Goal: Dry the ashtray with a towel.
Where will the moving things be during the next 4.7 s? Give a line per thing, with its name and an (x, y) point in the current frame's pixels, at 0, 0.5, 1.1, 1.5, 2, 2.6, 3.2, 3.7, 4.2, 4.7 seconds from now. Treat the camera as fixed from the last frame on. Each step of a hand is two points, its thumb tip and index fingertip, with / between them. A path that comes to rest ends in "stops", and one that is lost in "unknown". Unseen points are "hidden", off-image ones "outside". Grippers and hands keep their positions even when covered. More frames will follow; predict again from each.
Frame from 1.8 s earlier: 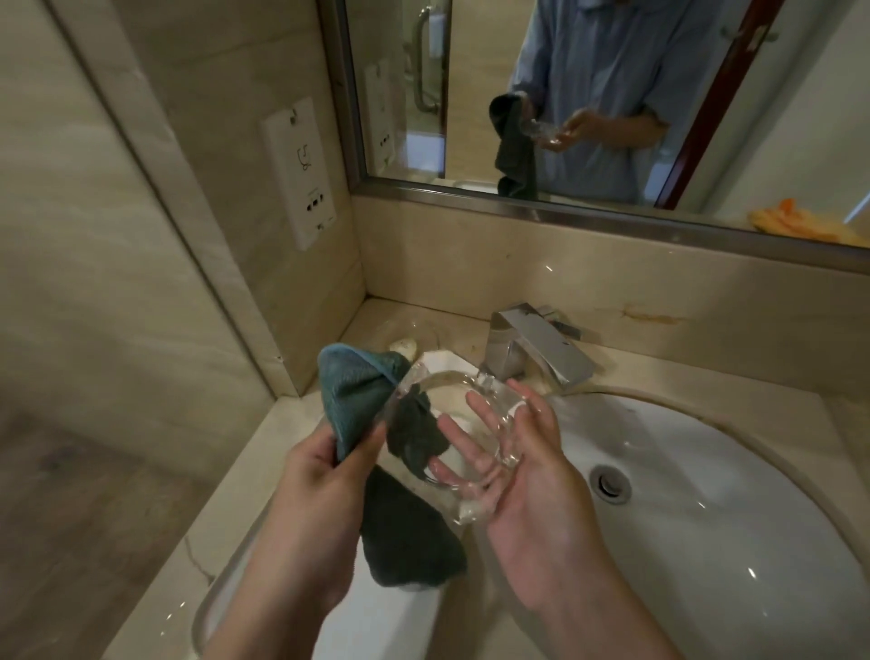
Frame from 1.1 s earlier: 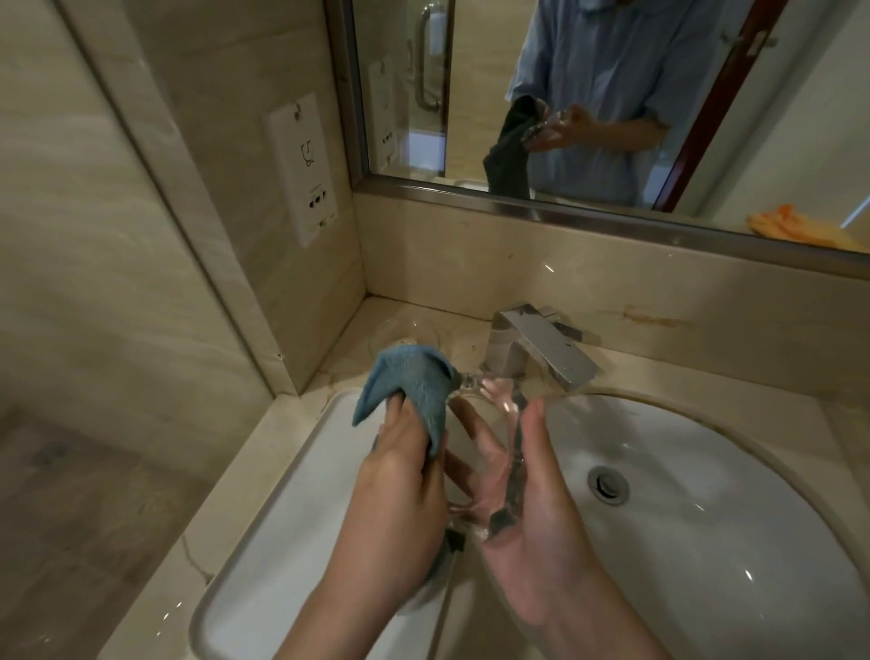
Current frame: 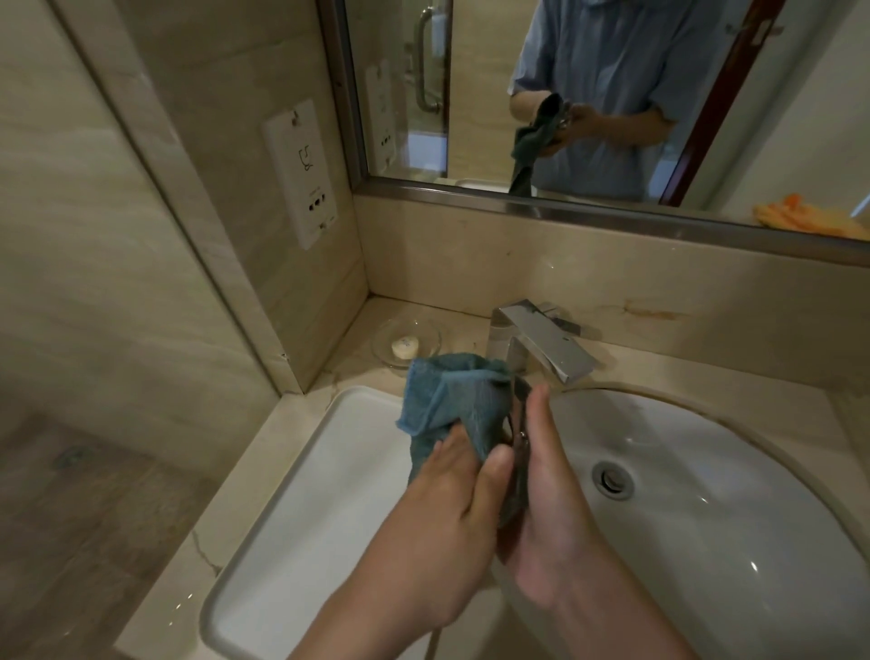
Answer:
clear glass ashtray: (511, 449) (483, 407) (486, 424) (488, 438) (469, 464) (505, 511) (512, 467) (481, 423) (489, 410) (510, 391)
teal towel: (459, 415) (462, 441) (437, 414) (405, 383) (391, 485) (424, 489) (425, 485) (423, 459) (401, 454) (447, 459)
left hand: (511, 434)/(527, 426) (507, 415)/(510, 491) (526, 438)/(533, 381) (437, 387)/(457, 356) (373, 399)/(451, 415) (461, 421)/(489, 445) (424, 447)/(464, 415) (423, 431)/(467, 403) (409, 398)/(445, 408) (428, 382)/(478, 363)
right hand: (542, 383)/(445, 388) (515, 367)/(423, 410) (526, 382)/(433, 399) (469, 409)/(451, 341) (453, 431)/(430, 413) (475, 468)/(463, 483) (485, 412)/(478, 422) (493, 377)/(471, 377) (510, 384)/(483, 380) (536, 372)/(509, 352)

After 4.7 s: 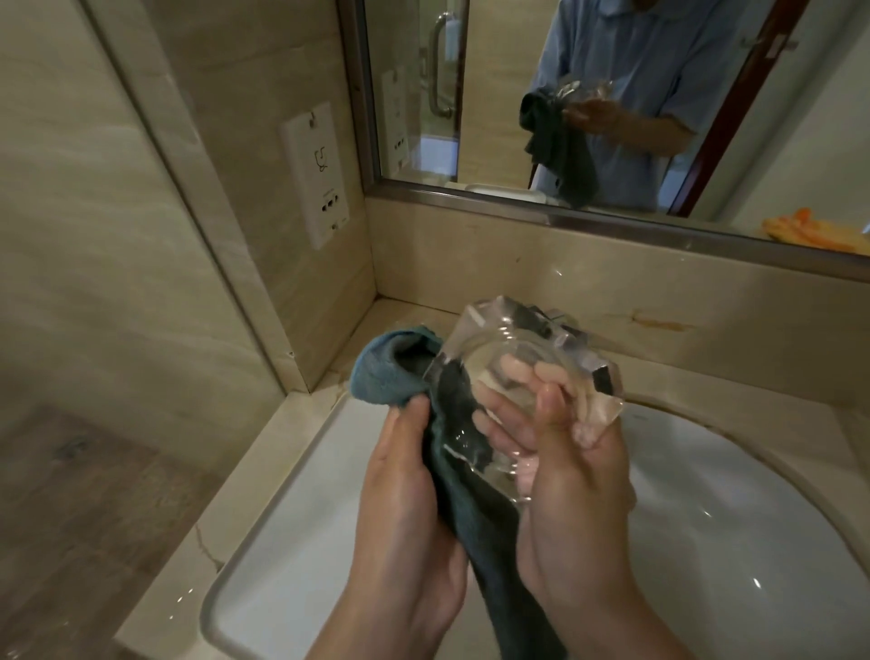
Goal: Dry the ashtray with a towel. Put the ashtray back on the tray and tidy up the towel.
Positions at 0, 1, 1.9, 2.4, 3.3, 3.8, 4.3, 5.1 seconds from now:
clear glass ashtray: (521, 397) (526, 436) (541, 381) (524, 414) (562, 360) (471, 388) hidden hidden
teal towel: (455, 463) (457, 401) (486, 456) (420, 421) (481, 448) (359, 446) hidden hidden
left hand: (439, 386)/(489, 369) (470, 398)/(495, 405) (513, 449)/(533, 418) (437, 405)/(500, 386) (496, 426)/(541, 405) (353, 409)/(379, 398) unknown
right hand: (547, 380)/(521, 358) (537, 382)/(516, 382) (591, 342)/(576, 335) (527, 417)/(527, 408) (563, 381)/(571, 377) (458, 422)/(446, 410) unknown

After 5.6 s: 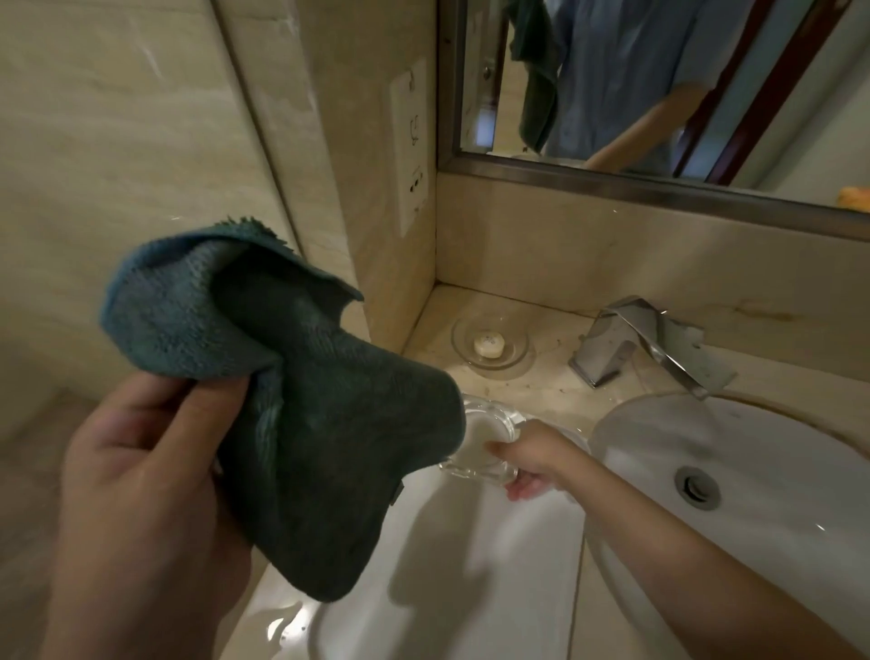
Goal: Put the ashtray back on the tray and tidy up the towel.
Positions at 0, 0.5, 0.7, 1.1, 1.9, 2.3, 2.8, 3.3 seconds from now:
clear glass ashtray: (481, 440) (480, 447) (517, 478) stops
teal towel: hidden (326, 446) (537, 487) outside outside outside outside outside
right hand: (484, 443)/(505, 452) (491, 439)/(530, 492) (566, 396)/(532, 423) outside outside outside outside outside

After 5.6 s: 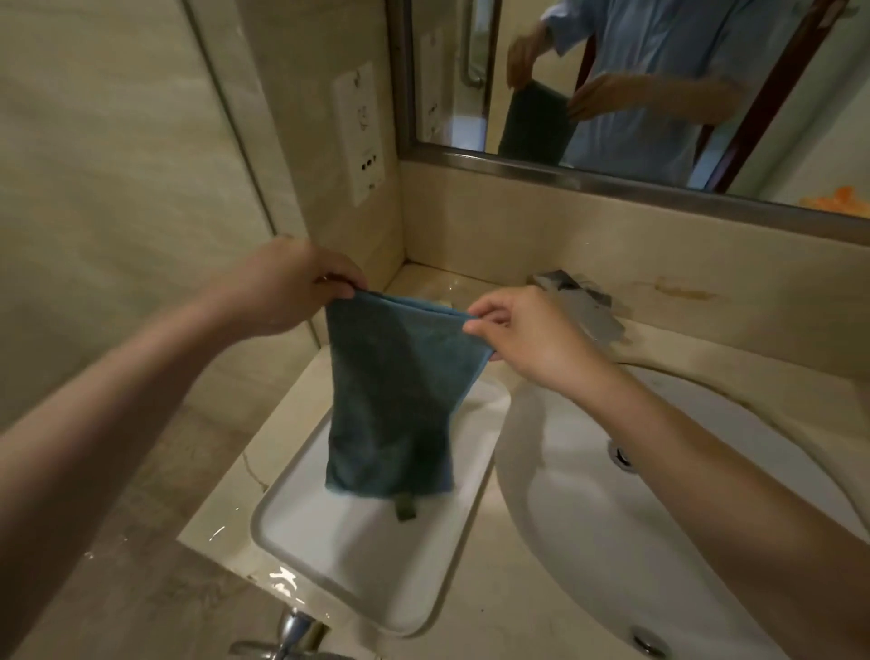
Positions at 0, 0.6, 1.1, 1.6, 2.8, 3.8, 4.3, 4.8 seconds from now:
teal towel: (397, 395) (333, 347) (358, 481) (354, 513) (359, 519) (379, 491) (376, 493) (381, 502)
right hand: (460, 316)/(453, 315) (458, 307)/(447, 307) (430, 375)/(419, 372) (387, 500)/(380, 493) (405, 463)/(412, 460) (426, 526)/(415, 518) (406, 494)/(397, 484) (396, 500)/(401, 499)

